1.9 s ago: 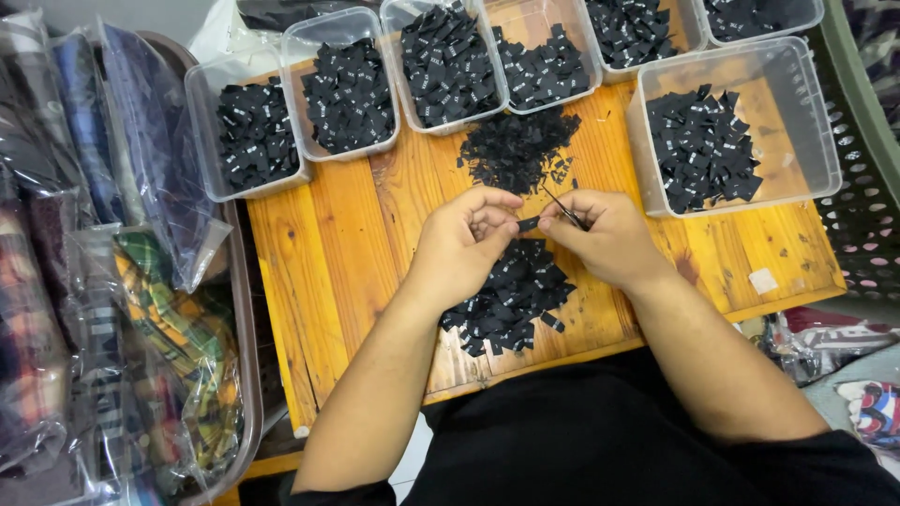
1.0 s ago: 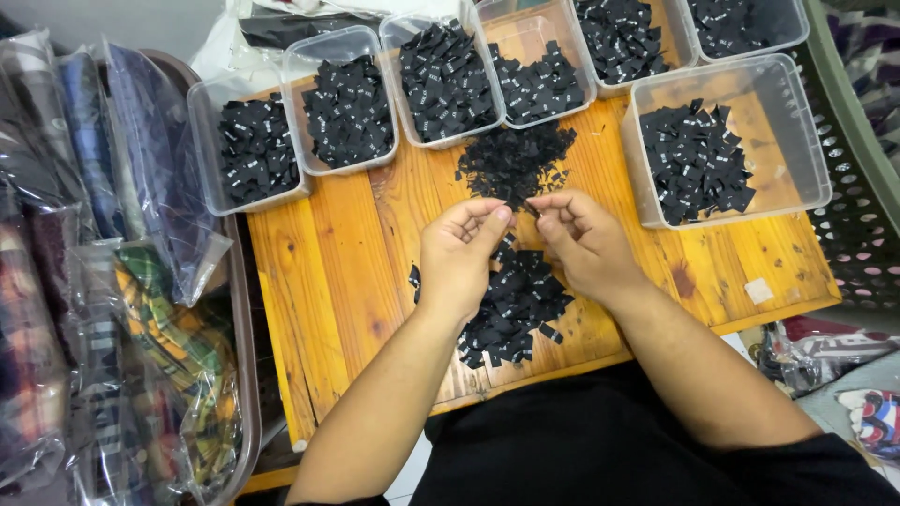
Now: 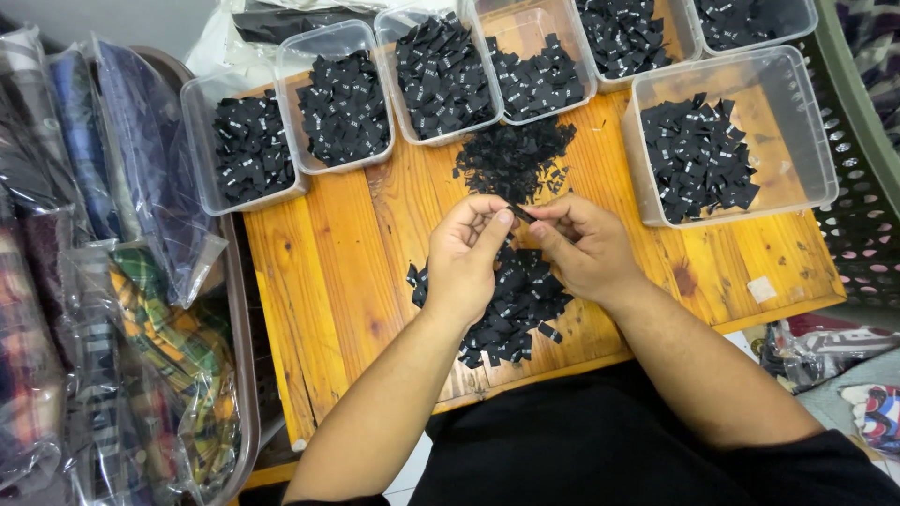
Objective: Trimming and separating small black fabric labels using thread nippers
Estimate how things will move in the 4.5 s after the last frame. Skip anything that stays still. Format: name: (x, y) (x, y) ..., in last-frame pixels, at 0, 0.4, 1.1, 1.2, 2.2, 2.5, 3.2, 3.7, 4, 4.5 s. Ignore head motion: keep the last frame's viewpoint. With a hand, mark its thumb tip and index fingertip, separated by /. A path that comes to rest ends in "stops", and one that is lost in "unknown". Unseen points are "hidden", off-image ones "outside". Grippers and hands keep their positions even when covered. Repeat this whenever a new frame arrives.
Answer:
black metal thread nippers: (525, 215) (541, 204) (539, 204) (535, 209) (524, 217) (524, 217) (523, 216) (518, 213) (540, 195) (571, 222)
small black fabric label: (512, 209) (507, 206) (500, 209) (503, 209) (513, 211) (511, 211) (512, 210) (509, 208) (512, 207) (535, 223)
left hand: (505, 210)/(510, 206) (499, 210)/(499, 201) (492, 211)/(486, 203) (493, 210)/(484, 206) (505, 217)/(479, 204) (502, 213)/(475, 198) (506, 216)/(479, 201) (501, 212)/(480, 196) (502, 213)/(485, 191) (528, 230)/(512, 198)
right hand: (534, 223)/(529, 209) (549, 210)/(543, 199) (548, 210)/(541, 192) (542, 214)/(536, 196) (527, 221)/(520, 205) (527, 220)/(523, 205) (523, 220)/(520, 208) (524, 219)/(519, 208) (551, 200)/(542, 185) (545, 224)/(546, 218)

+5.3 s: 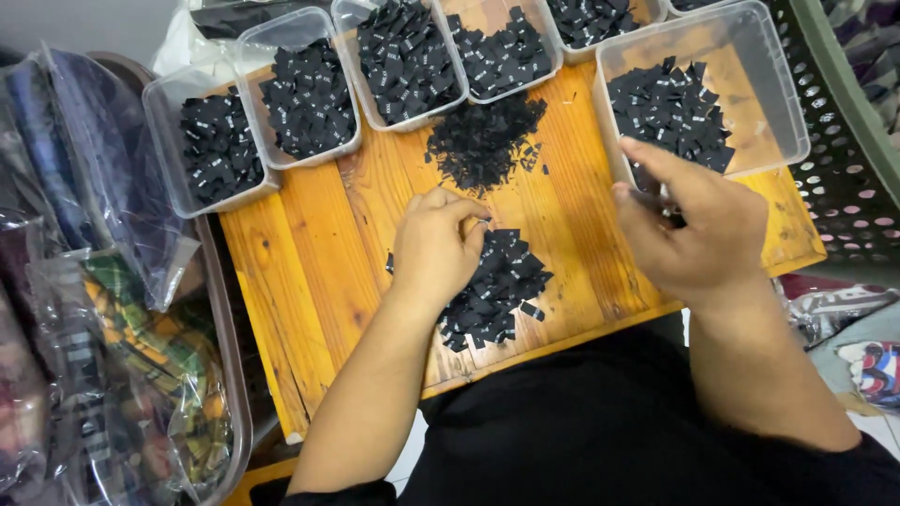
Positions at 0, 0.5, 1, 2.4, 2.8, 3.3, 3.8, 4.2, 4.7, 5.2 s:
black metal thread nippers: (661, 201) (542, 191) (532, 194) (531, 182) (530, 185) (522, 199) (525, 196) (529, 190) (527, 184) (492, 192)
left hand: (477, 224)/(487, 217) (475, 209)/(477, 196) (473, 200)/(479, 185) (485, 197)/(481, 173) (481, 196)/(480, 181) (482, 213)/(473, 172) (471, 204)/(461, 162) (478, 211)/(469, 164) (476, 199)/(480, 186) (469, 191)/(472, 182)
right hand: (626, 184)/(627, 147) (515, 207)/(508, 193) (497, 198)/(495, 190) (494, 184)/(493, 178) (493, 187)/(493, 181) (483, 203)/(479, 191) (494, 208)/(489, 200) (496, 198)/(496, 191) (493, 185)/(490, 177) (496, 200)/(487, 186)

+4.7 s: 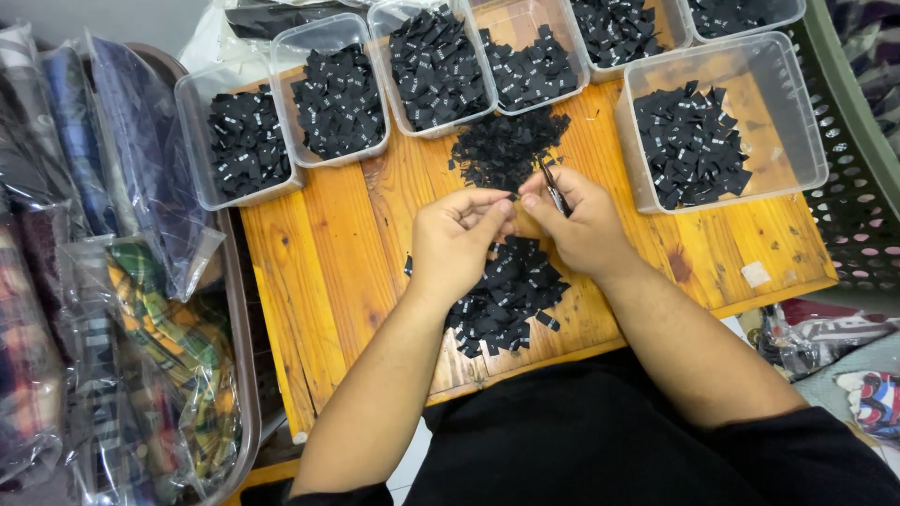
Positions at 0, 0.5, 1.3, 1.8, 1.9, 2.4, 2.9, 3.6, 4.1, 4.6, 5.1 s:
black metal thread nippers: (555, 194) (519, 200) (517, 204) (516, 204) (517, 203) (514, 202) (525, 183) (559, 199) (755, 138) (602, 205) (539, 206)
left hand: (504, 206)/(509, 194) (498, 197)/(502, 189) (501, 204)/(507, 197) (501, 203)/(504, 198) (502, 204)/(505, 199) (499, 202)/(504, 199) (497, 198)/(505, 189) (500, 212)/(514, 192) (492, 249)/(498, 232) (483, 240)/(490, 237) (494, 204)/(505, 215)
right hand: (521, 193)/(519, 185) (523, 208)/(514, 194) (522, 214)/(517, 201) (520, 212)/(514, 200) (519, 212)/(514, 198) (517, 209)/(513, 200) (533, 191)/(524, 178) (527, 195)/(526, 188) (732, 127)/(740, 130) (565, 208)/(566, 199) (516, 229)/(512, 228)

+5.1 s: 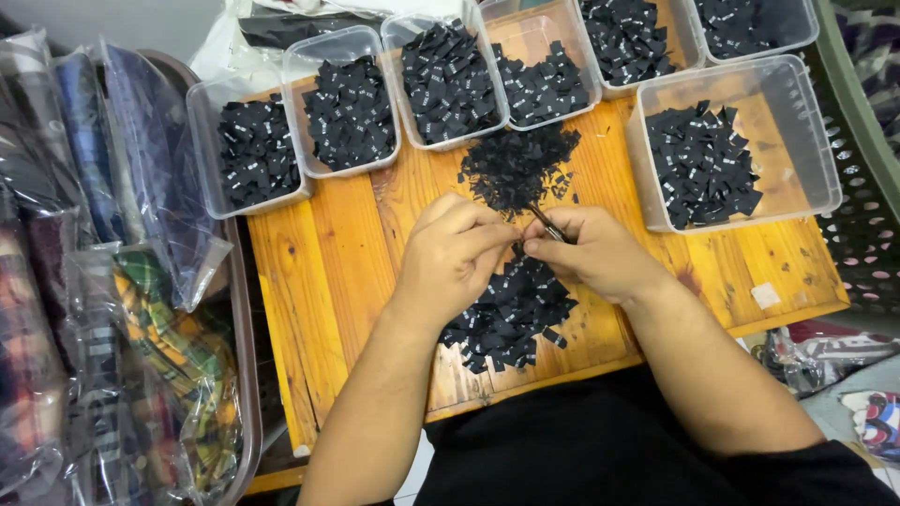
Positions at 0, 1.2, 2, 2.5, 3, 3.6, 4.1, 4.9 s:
black metal thread nippers: (550, 226) (523, 210) (523, 207) (535, 198) (519, 212) stops
small black fabric label: (517, 245) (508, 204) stops
left hand: (507, 225)/(517, 236) (503, 210)/(503, 199) (500, 209)/(500, 200) (502, 215)/(500, 198) (496, 208)/(485, 189) stops
right hand: (526, 248)/(522, 247) (531, 220)/(527, 206) (535, 213)/(533, 205) (542, 205)/(539, 189) (528, 219)/(522, 203) (518, 222)/(515, 211) (518, 221)/(513, 211) (525, 214)/(522, 213)

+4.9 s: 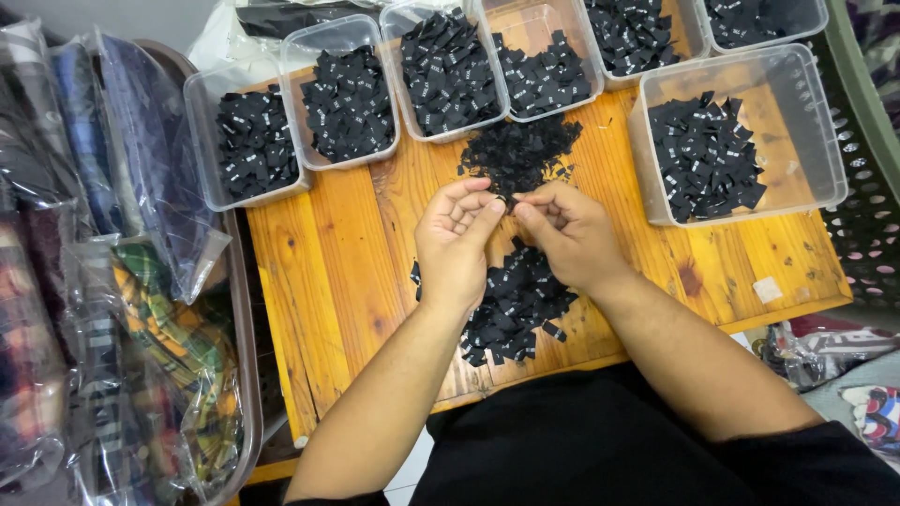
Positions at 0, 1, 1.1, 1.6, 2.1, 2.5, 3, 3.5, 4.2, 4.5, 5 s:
black metal thread nippers: (515, 202) (565, 193) (574, 200) (756, 160) (567, 215) (554, 205) (559, 206) (531, 202) (525, 210) stops
small black fabric label: (508, 201) (535, 202) hidden hidden hidden hidden hidden hidden hidden hidden hidden
small black fabric label: hidden hidden hidden hidden (525, 227) (526, 226) (521, 207) stops
left hand: (501, 203)/(487, 180) (491, 207)/(491, 180) (496, 220)/(505, 203) (510, 242)/(523, 235) (510, 225)/(518, 219) (521, 217)/(532, 213) (516, 216)/(515, 199) (504, 203)/(506, 194) (505, 208)/(506, 197) (503, 205)/(504, 195) (509, 212)/(509, 203)
right hand: (524, 206)/(522, 205) (546, 197)/(543, 197) (548, 194)/(550, 192) (745, 135)/(752, 135) (537, 211)/(538, 203) (526, 222)/(530, 227) (527, 206)/(528, 200) (540, 210)/(533, 195) (531, 221)/(527, 204) stops

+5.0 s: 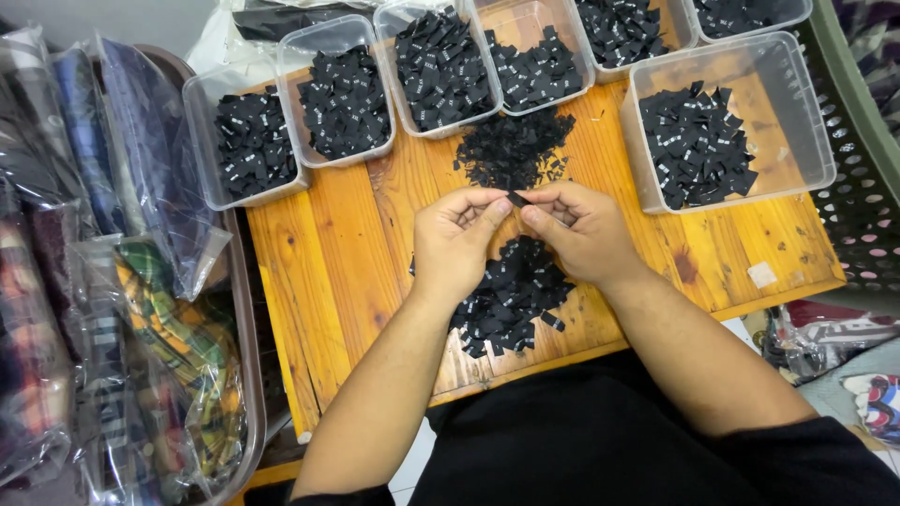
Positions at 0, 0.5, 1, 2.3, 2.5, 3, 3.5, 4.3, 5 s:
black metal thread nippers: (520, 201) (519, 201) (519, 202) (525, 190) (520, 197) (517, 200) (514, 200) (511, 196) (575, 198)
left hand: (504, 201)/(504, 192) (505, 199)/(504, 193) (503, 199)/(503, 194) (499, 196)/(491, 190) (501, 199)/(492, 184) (500, 197)/(490, 182) (501, 198)/(490, 184) (498, 196)/(489, 181) (507, 209)/(504, 189)
right hand: (525, 209)/(522, 195) (520, 210)/(519, 198) (520, 205)/(518, 199) (536, 201)/(527, 182) (528, 208)/(523, 189) (524, 209)/(520, 192) (520, 205)/(516, 192) (517, 200)/(514, 194) (541, 192)/(544, 189)

